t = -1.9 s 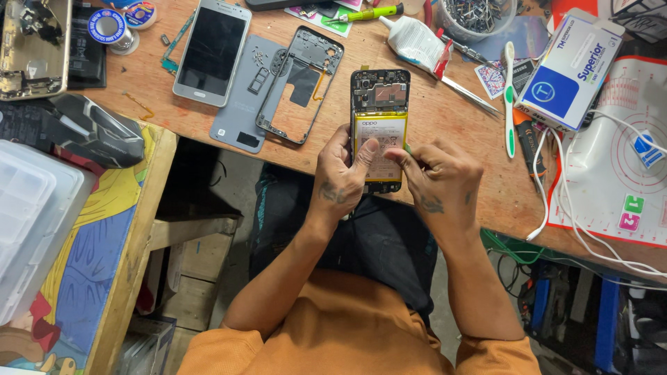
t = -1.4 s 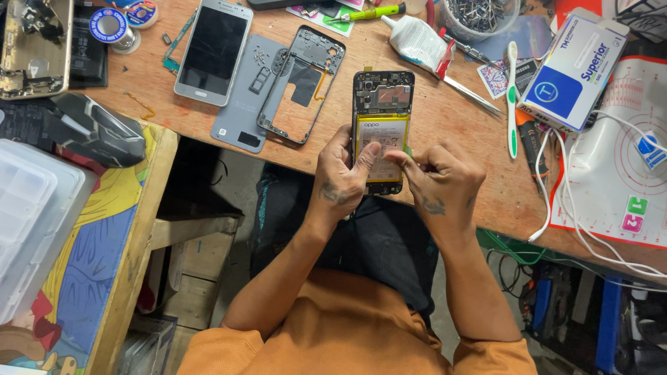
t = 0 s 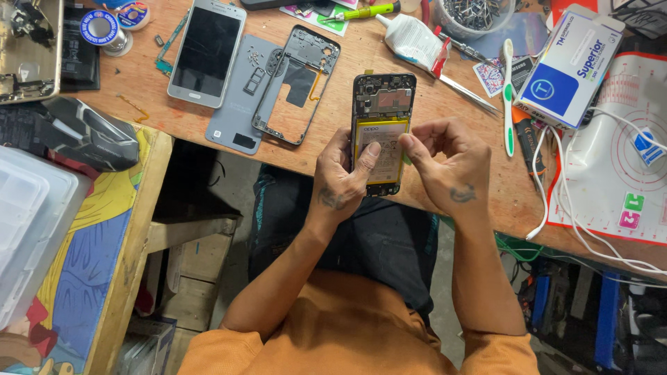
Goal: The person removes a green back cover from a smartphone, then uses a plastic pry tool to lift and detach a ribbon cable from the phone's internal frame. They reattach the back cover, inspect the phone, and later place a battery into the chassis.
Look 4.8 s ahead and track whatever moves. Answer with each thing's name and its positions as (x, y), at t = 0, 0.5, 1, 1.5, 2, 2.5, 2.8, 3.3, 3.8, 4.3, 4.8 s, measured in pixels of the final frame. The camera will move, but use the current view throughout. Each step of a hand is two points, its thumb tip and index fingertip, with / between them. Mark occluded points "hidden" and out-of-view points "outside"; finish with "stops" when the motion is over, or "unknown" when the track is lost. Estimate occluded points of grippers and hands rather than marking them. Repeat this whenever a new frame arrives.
opened smartphone with yellow-edged battery: (381, 134) (384, 137) (383, 142) (382, 142) (382, 143) (376, 138) (377, 139) (380, 142) (382, 145) (376, 136) (397, 125)
left hand: (378, 146)/(377, 135) (377, 148)/(377, 139) (408, 161)/(384, 135) (404, 155)/(384, 132) (402, 154)/(384, 133) (399, 150)/(379, 129) (399, 151)/(378, 133) (405, 156)/(385, 131) (405, 155)/(389, 135) (387, 145)/(375, 127) (371, 154)/(381, 124)
right hand: (406, 137)/(417, 135) (412, 133)/(414, 141) (416, 138)/(416, 146) (412, 141)/(415, 146) (409, 140)/(415, 144) (423, 149)/(412, 145) (406, 168)/(402, 157) (400, 169)/(406, 164) (414, 142)/(405, 142) (397, 169)/(395, 150) (411, 157)/(408, 140)

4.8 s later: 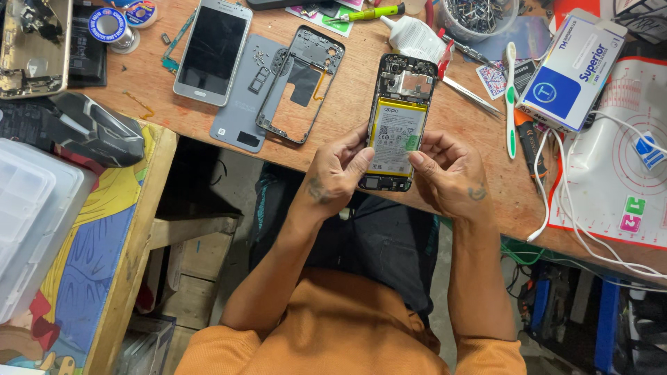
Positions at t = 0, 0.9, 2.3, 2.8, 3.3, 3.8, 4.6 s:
opened smartphone with yellow-edged battery: (398, 123) (395, 131) (387, 149) (393, 153) stops
left hand: (372, 152)/(382, 122) (371, 124)/(381, 129) (371, 134)/(374, 145) (376, 143)/(380, 150) (379, 144)/(382, 152) (382, 146)/(384, 155) (386, 145)/(388, 145)
right hand: (412, 155)/(409, 139) (402, 168)/(405, 152) (409, 144)/(405, 137) (417, 142)/(414, 129) stops

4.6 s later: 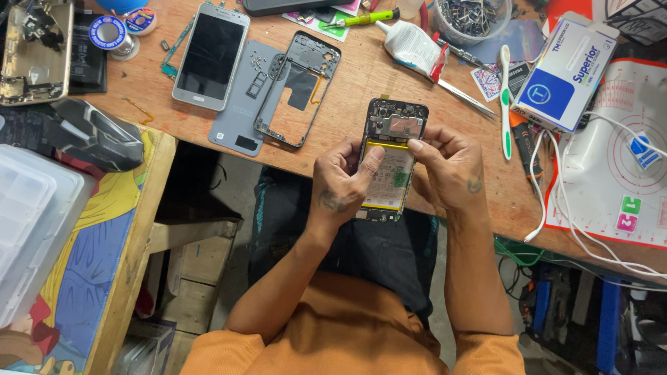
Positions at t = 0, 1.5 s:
opened smartphone with yellow-edged battery: (389, 158) (375, 120)
left hand: (381, 149)/(382, 150) (365, 113)/(369, 107)
right hand: (413, 144)/(408, 132) (396, 131)/(386, 130)

